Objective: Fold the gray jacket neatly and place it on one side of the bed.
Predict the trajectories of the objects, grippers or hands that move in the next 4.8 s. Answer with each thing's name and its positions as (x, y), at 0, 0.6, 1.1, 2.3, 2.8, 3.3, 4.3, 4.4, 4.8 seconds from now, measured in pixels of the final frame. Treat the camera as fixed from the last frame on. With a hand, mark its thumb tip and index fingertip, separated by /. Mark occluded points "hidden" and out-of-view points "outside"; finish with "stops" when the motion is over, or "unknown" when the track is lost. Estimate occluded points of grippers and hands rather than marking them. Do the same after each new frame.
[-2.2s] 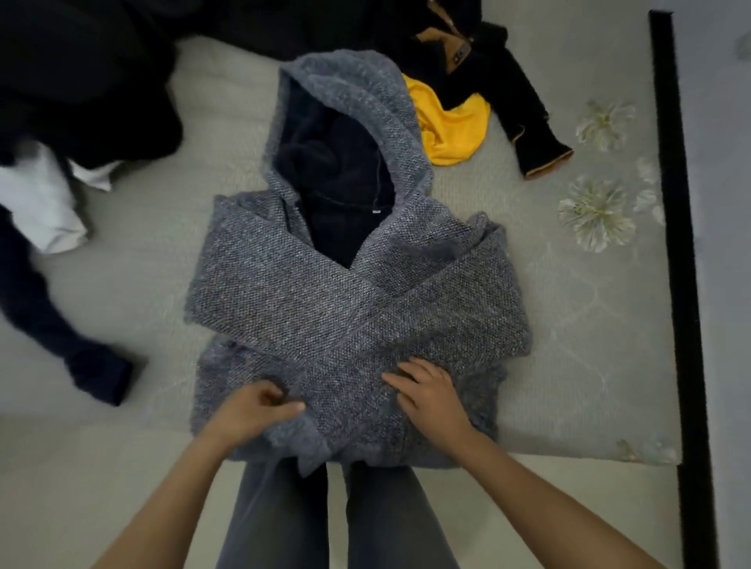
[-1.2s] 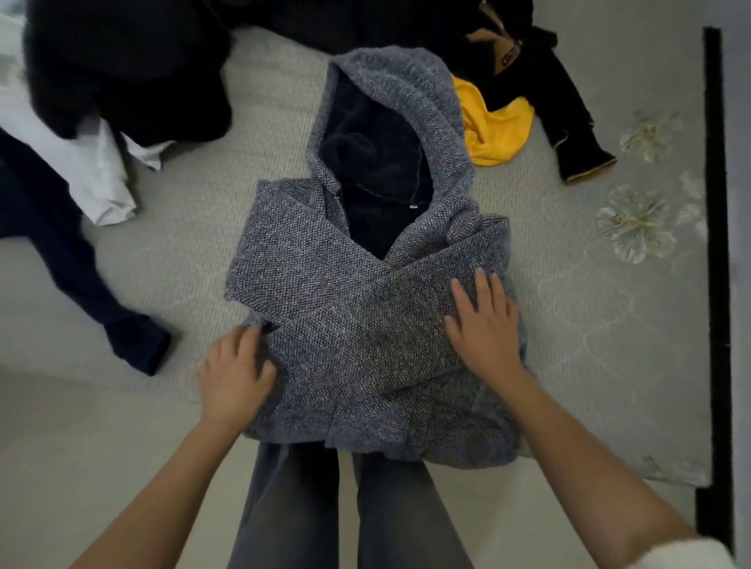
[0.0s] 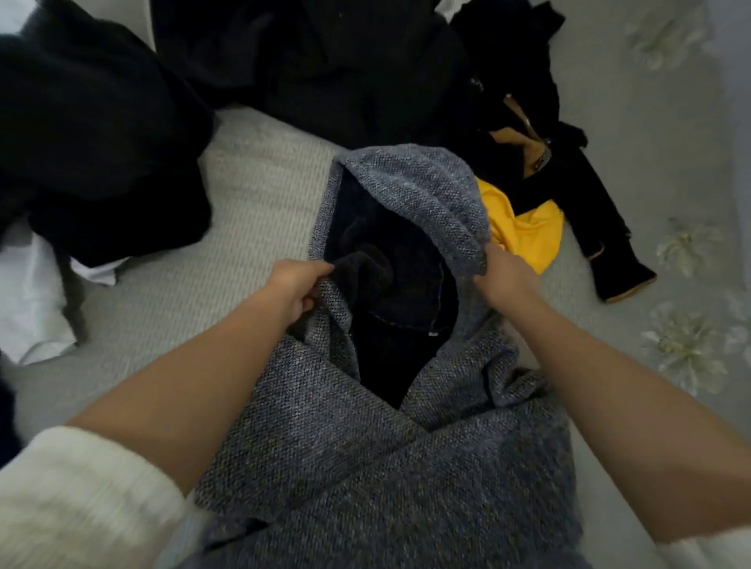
gray knit hooded jacket: (393, 422) (418, 416) (422, 400) (410, 501) (409, 500) (396, 484) (433, 373) (421, 404) (410, 473)
left hand: (333, 269)/(327, 272) (375, 252)/(366, 266) (424, 194)/(422, 202) (369, 468)/(400, 409) (348, 345)/(345, 293) (330, 323)/(285, 270) (246, 155)/(236, 65) (238, 247)/(240, 189) (188, 544)/(203, 530)
right hand: (474, 269)/(487, 249) (555, 244)/(585, 232) (532, 232)/(548, 230) (505, 466)/(505, 421) (514, 379)/(555, 325) (514, 397)/(535, 336) (701, 270)/outside (643, 335)/(699, 241) (600, 568)/(595, 544)

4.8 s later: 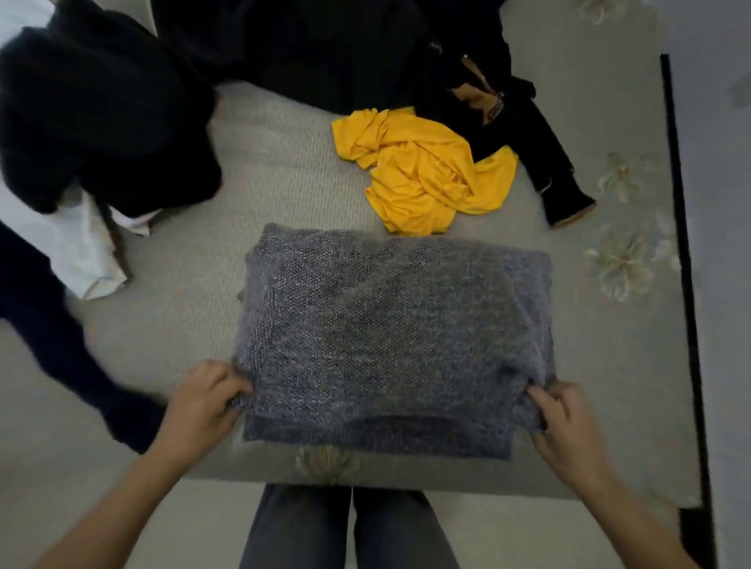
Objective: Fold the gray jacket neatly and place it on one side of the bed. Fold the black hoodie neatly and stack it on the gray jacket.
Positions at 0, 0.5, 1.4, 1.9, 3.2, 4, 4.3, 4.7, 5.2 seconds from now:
gray knit hooded jacket: (393, 340) (392, 344) (393, 342) (387, 345) (685, 374) (691, 379) (601, 337) stops
left hand: (239, 394)/(248, 385) (300, 351)/(299, 316) (317, 322)/(282, 284) (295, 335)/(253, 306) (653, 251)/(659, 213) (448, 286)/(428, 245) (313, 273)/(283, 239) (181, 268)/(162, 239) (266, 216)/(249, 193)
right hand: (529, 392)/(528, 380) (480, 373)/(491, 370) (476, 345)/(505, 318) (472, 362)/(531, 342) (728, 492)/outside (625, 350)/(658, 321) (528, 316)/(557, 275) (424, 291)/(448, 245) (433, 236)/(452, 193)

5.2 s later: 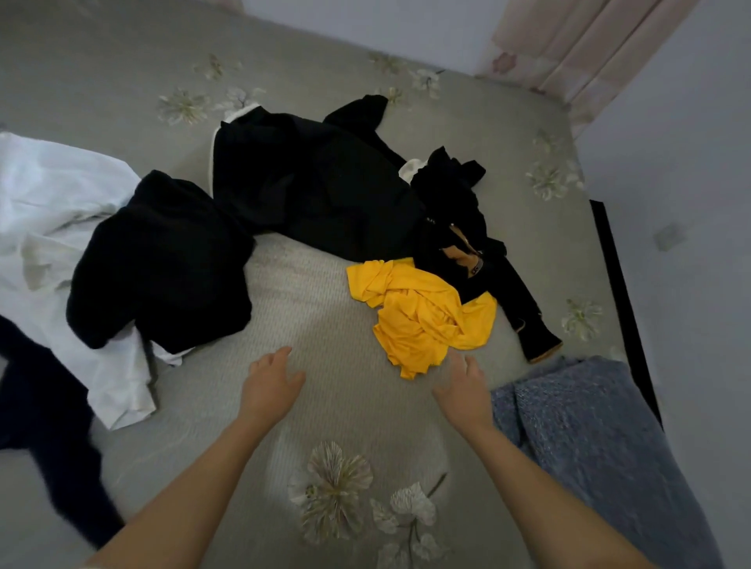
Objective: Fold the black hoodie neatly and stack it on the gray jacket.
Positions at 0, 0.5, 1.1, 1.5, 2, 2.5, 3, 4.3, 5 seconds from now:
black hoodie with cream hood: (323, 182) (323, 182) (312, 185) (319, 179) (372, 133) (588, 330) (534, 354) (478, 513) (493, 500)
left hand: (301, 368)/(285, 343) (317, 298)/(302, 281) (315, 309)/(293, 282) (300, 289)/(279, 266) (270, 234)/(210, 146) (460, 49)/outside unknown
right hand: (436, 386)/(449, 349) (413, 273)/(424, 244) (391, 229)/(392, 210) (411, 230)/(411, 224) outside unknown

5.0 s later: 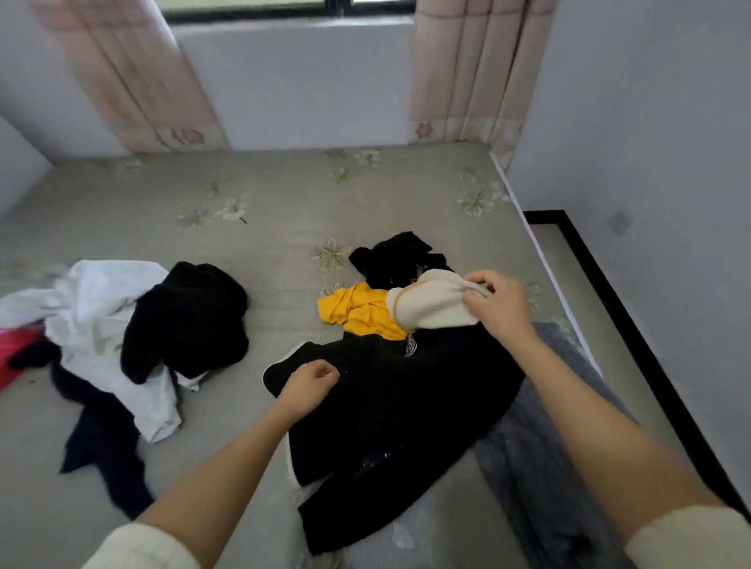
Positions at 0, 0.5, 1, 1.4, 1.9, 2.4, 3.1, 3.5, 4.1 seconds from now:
black hoodie with cream hood: (393, 405) (264, 313) (291, 370) (294, 372) (352, 344) (368, 345) (391, 355) (409, 376) (412, 373)
left hand: (337, 372)/(341, 378) (203, 237)/(151, 188) (180, 313)/(196, 307) (127, 256)/(127, 253) (282, 346)/(267, 334) (288, 427)/(280, 416) (313, 447)/(321, 435) (342, 509)/(337, 522) (332, 382)/(326, 377)
right hand: (468, 293)/(459, 283) outside (316, 120)/(266, 107) (382, 180)/(360, 177) (408, 324)/(421, 320) (400, 445)/(424, 425) (535, 442)/(540, 439) (506, 498)/(536, 486) (351, 390)/(343, 367)

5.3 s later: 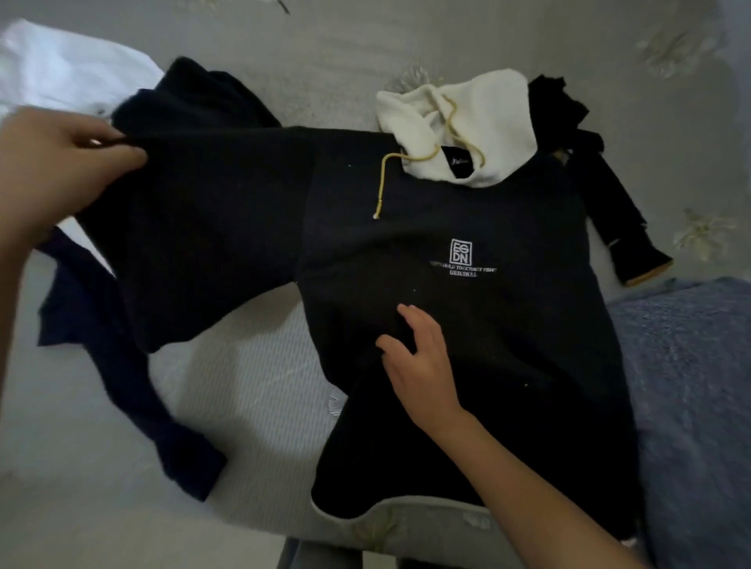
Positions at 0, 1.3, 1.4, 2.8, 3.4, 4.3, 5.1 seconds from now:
black hoodie with cream hood: (458, 323) (392, 339) (391, 338) (363, 328) (393, 335) (411, 384) (419, 375)
left hand: (148, 150)/(129, 143) (342, 379)/(332, 336) (391, 367)/(382, 329) (325, 281)/(330, 281) (428, 388)/(418, 353) (275, 508)/(245, 474) (520, 330)/(501, 298)
right hand: (389, 349)/(382, 338) (543, 358)/(546, 353) (522, 348)/(532, 338) (499, 277)/(508, 267) (619, 410)/(630, 391) (577, 563)/(594, 566) outside

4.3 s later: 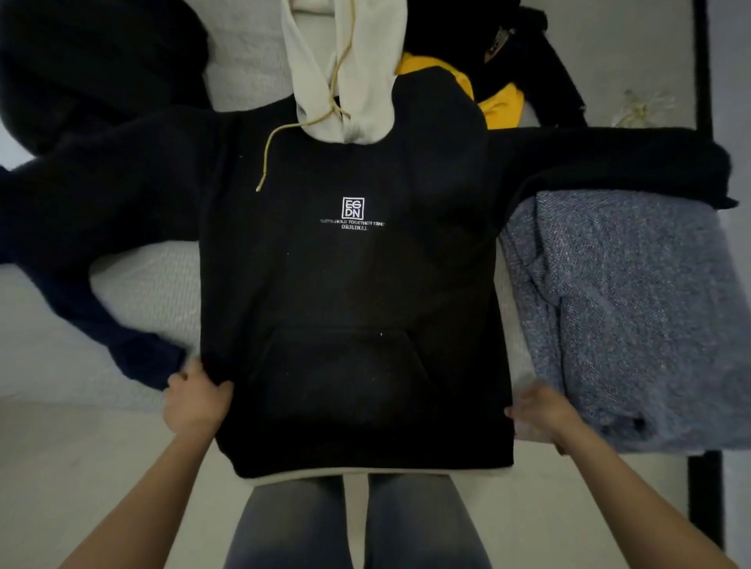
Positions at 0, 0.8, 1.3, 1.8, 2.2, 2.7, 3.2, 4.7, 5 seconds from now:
black hoodie with cream hood: (352, 276) (358, 264) (365, 249) (396, 231) (352, 279) (351, 281) (345, 282) (289, 262) (311, 261)
left hand: (229, 389)/(199, 365) (452, 213)/(436, 186) (447, 217)/(430, 185) (337, 194)/(350, 200) (260, 272)/(269, 282) (263, 262)/(265, 263) (242, 325)/(226, 305) outside (262, 274)/(282, 265)
right hand: (505, 413)/(518, 413) (689, 176)/(686, 189) outside (599, 43)/(628, 23) (363, 299)/(353, 271) (441, 257)/(444, 231) (386, 265)/(394, 236) (288, 302)/(300, 284) (363, 297)/(371, 293)

